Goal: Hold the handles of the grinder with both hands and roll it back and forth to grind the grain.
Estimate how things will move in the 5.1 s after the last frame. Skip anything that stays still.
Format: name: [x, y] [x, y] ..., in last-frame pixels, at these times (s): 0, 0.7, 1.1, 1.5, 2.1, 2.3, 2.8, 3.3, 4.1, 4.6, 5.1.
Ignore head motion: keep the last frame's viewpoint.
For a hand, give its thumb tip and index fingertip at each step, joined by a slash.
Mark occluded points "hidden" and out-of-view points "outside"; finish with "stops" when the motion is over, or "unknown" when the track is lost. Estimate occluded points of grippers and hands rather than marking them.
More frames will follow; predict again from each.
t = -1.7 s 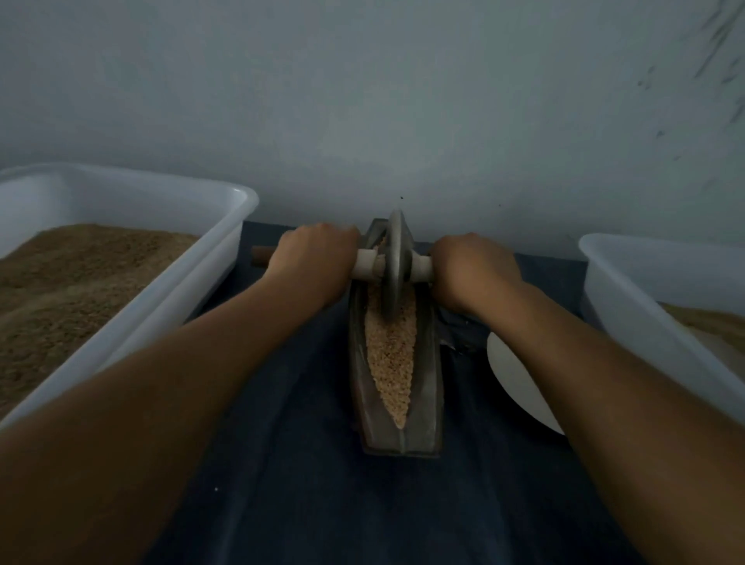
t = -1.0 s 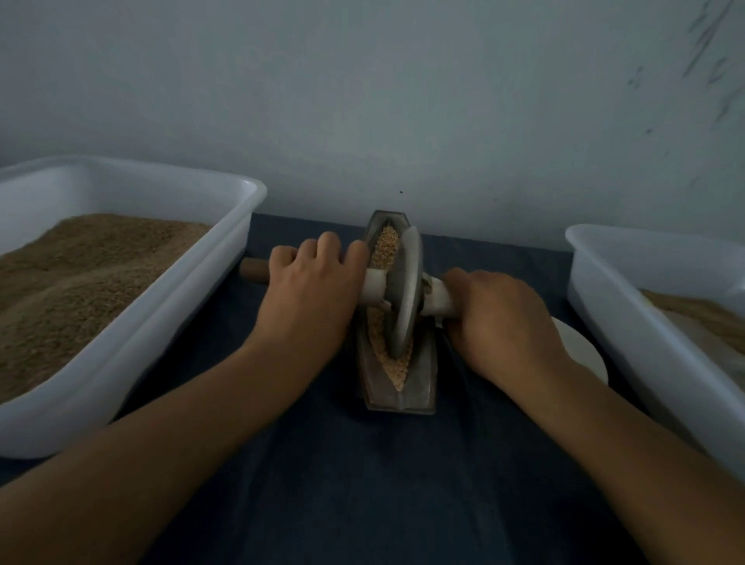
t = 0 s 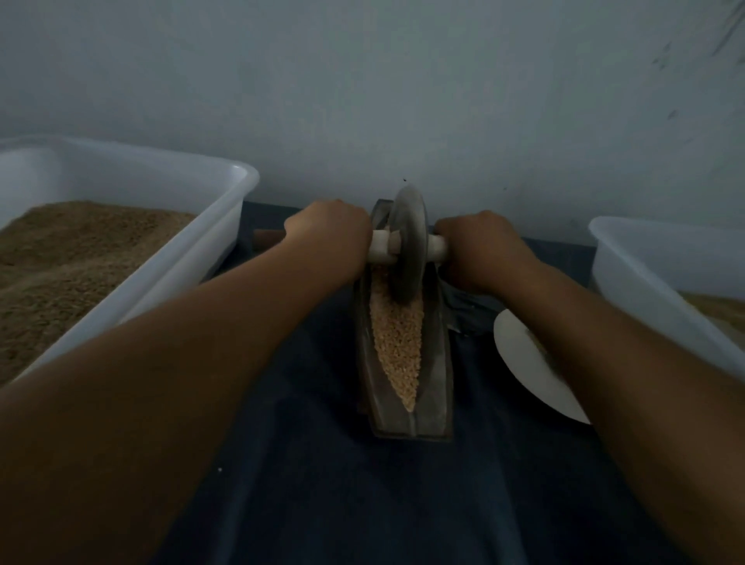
metal grinding wheel with wooden handles: [409, 246] [415, 290] [409, 278] [408, 244] [409, 271] [411, 286] [412, 282] [407, 243] [410, 297] [405, 267] [401, 247]
left hand: [345, 260]/[344, 241] [337, 293]/[350, 257] [335, 281]/[344, 257] [341, 249]/[345, 234] [340, 279]/[348, 256] [336, 300]/[345, 263] [337, 286]/[343, 255] [343, 242]/[344, 224] [340, 322]/[347, 274] [338, 276]/[342, 247] [339, 268]/[344, 232]
right hand: [442, 260]/[441, 244] [456, 322]/[466, 298] [452, 300]/[462, 285] [435, 269]/[436, 247] [439, 302]/[451, 275] [445, 321]/[457, 291] [452, 310]/[461, 289] [438, 266]/[441, 247] [464, 327]/[474, 307] [447, 288]/[451, 270] [441, 264]/[452, 256]

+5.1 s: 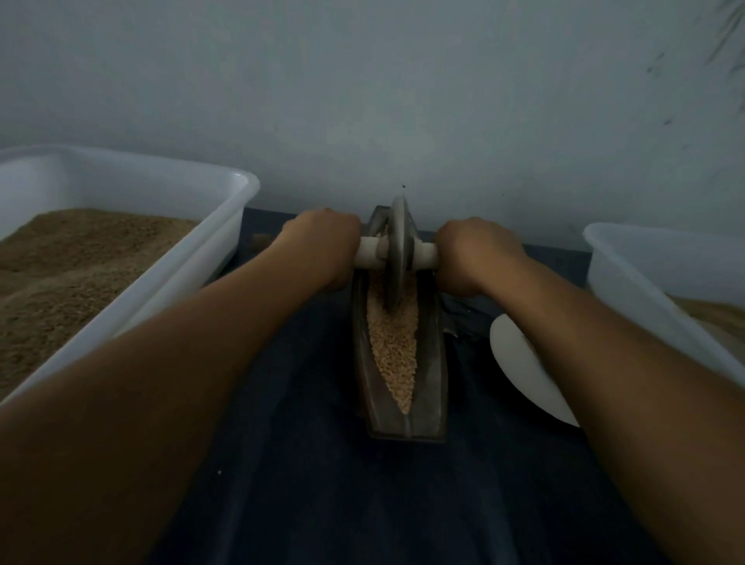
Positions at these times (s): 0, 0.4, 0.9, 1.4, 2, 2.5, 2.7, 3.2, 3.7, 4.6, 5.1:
metal grinding wheel with wooden handles: [399, 253] [411, 289] [416, 309] [406, 274] [400, 259] [402, 301] [406, 305] [400, 256] [406, 263] [403, 283] [405, 245]
left hand: [338, 273]/[343, 238] [337, 300]/[349, 258] [344, 312]/[352, 274] [343, 269]/[347, 246] [340, 270]/[344, 242] [335, 316]/[333, 283] [333, 317]/[334, 284] [340, 265]/[345, 244] [347, 263]/[350, 236] [337, 283]/[343, 259] [345, 252]/[350, 226]
right hand: [439, 270]/[449, 261] [442, 313]/[450, 294] [470, 335]/[476, 325] [446, 295]/[451, 281] [441, 274]/[442, 260] [457, 322]/[463, 307] [459, 330]/[468, 314] [438, 268]/[441, 254] [442, 283]/[444, 271] [443, 297]/[455, 282] [437, 266]/[445, 253]

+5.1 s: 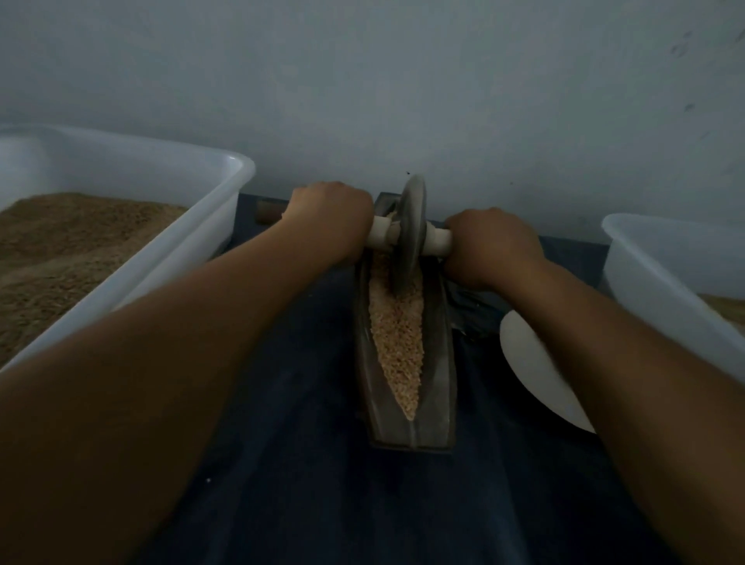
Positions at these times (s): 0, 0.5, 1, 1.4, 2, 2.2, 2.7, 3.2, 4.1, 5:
metal grinding wheel with wooden handles: [410, 235] [414, 280] [408, 290] [404, 240] [409, 269] [419, 290] [416, 280] [407, 237] [418, 303] [406, 245]
left hand: [346, 242]/[351, 215] [343, 293]/[348, 246] [335, 306]/[337, 268] [343, 249]/[345, 219] [341, 280]/[346, 243] [341, 302]/[349, 257] [344, 283]/[352, 253] [342, 257]/[346, 220] [340, 320]/[346, 273] [345, 260]/[348, 226]
right hand: [443, 258]/[452, 244] [451, 308]/[460, 292] [458, 310]/[467, 297] [446, 256]/[448, 239] [452, 295]/[455, 282] [456, 319]/[462, 304] [451, 300]/[459, 281] [437, 261]/[445, 244] [460, 330]/[477, 318] [445, 262]/[446, 249]

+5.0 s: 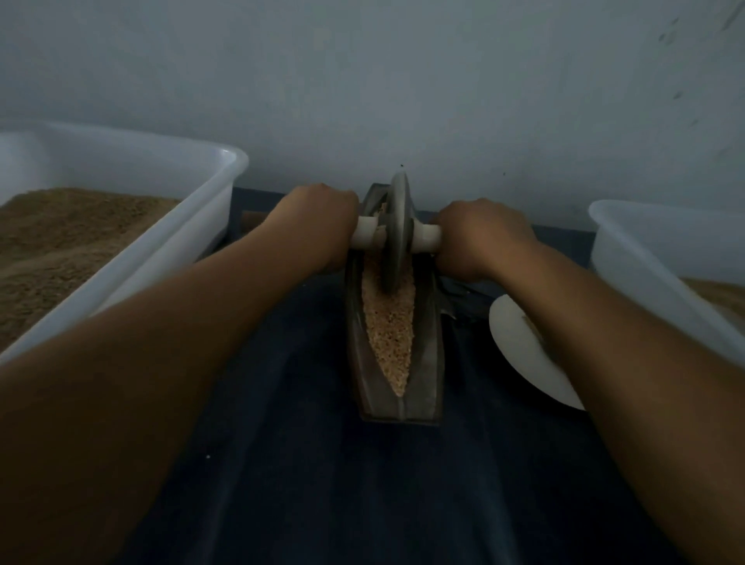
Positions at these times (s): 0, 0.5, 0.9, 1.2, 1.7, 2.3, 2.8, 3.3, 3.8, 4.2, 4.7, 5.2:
metal grinding wheel with wooden handles: [398, 234] [405, 280] [403, 278] [402, 246] [400, 242] [407, 282] [415, 274] [397, 230] [403, 254] [396, 284] [403, 249] [398, 233]
left hand: [338, 249]/[340, 216] [327, 300]/[336, 255] [328, 307]/[333, 259] [333, 270]/[337, 220] [335, 270]/[338, 214] [331, 295]/[335, 254] [323, 274]/[324, 233] [317, 243]/[318, 216] [322, 273]/[320, 238] [311, 306]/[303, 272] [322, 253]/[322, 220] [326, 246]/[330, 218]
right hand: [436, 250]/[437, 238] [448, 304]/[454, 288] [442, 296]/[452, 280] [434, 263]/[438, 250] [437, 260]/[441, 249] [454, 304]/[461, 297] [453, 307]/[456, 290] [439, 243]/[432, 225] [438, 274]/[448, 263] [453, 294]/[457, 282] [441, 267]/[448, 255] [436, 253]/[435, 234]

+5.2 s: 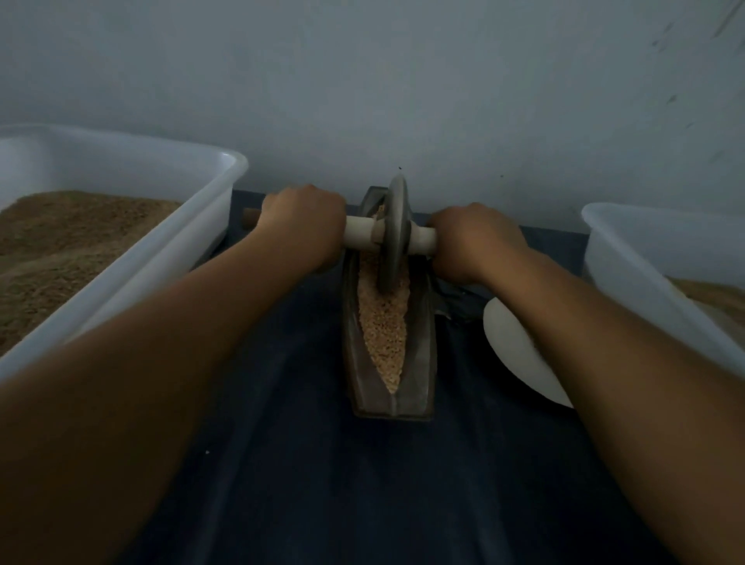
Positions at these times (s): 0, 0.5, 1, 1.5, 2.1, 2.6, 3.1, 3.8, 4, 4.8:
metal grinding wheel with wooden handles: [395, 235] [407, 281] [398, 264] [398, 230] [396, 273] [398, 269] [394, 232] [397, 281] [398, 287] [392, 229]
left hand: [324, 248]/[328, 220] [323, 299]/[329, 249] [327, 271]/[325, 243] [331, 248]/[329, 220] [332, 293]/[324, 256] [331, 288]/[329, 237] [336, 250]/[332, 208] [321, 304]/[321, 263] [320, 309]/[316, 266] [334, 265]/[337, 219]
right hand: [432, 255]/[431, 236] [444, 307]/[452, 291] [437, 282]/[442, 267] [427, 258]/[435, 246] [439, 297]/[441, 280] [438, 290]/[444, 265] [427, 254]/[421, 233] [444, 305]/[452, 289] [445, 308]/[455, 294] [428, 247]/[420, 222]

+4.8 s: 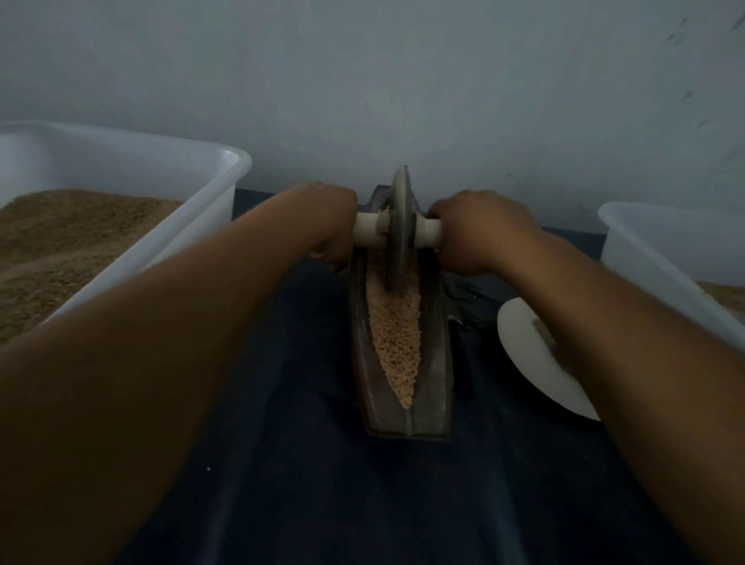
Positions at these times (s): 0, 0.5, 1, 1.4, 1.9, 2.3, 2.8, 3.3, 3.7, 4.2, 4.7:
metal grinding wheel with wooden handles: [400, 230] [409, 266] [415, 291] [404, 254] [404, 243] [409, 277] [400, 281] [399, 238] [402, 254] [415, 290] [404, 258]
left hand: [339, 266]/[343, 219] [332, 285]/[331, 256] [325, 311]/[326, 265] [333, 264]/[334, 230] [339, 254]/[336, 231] [334, 287]/[335, 255] [328, 303]/[328, 261] [341, 247]/[343, 213] [339, 265]/[341, 229] [340, 302]/[347, 265] [341, 275]/[343, 237]
right hand: [437, 248]/[429, 222] [444, 294]/[452, 266] [466, 324]/[480, 304] [445, 278]/[445, 255] [442, 258]/[443, 247] [450, 302]/[454, 282] [454, 299]/[461, 277] [439, 256]/[437, 243] [443, 279]/[442, 261] [457, 319]/[460, 289] [440, 281]/[441, 198]

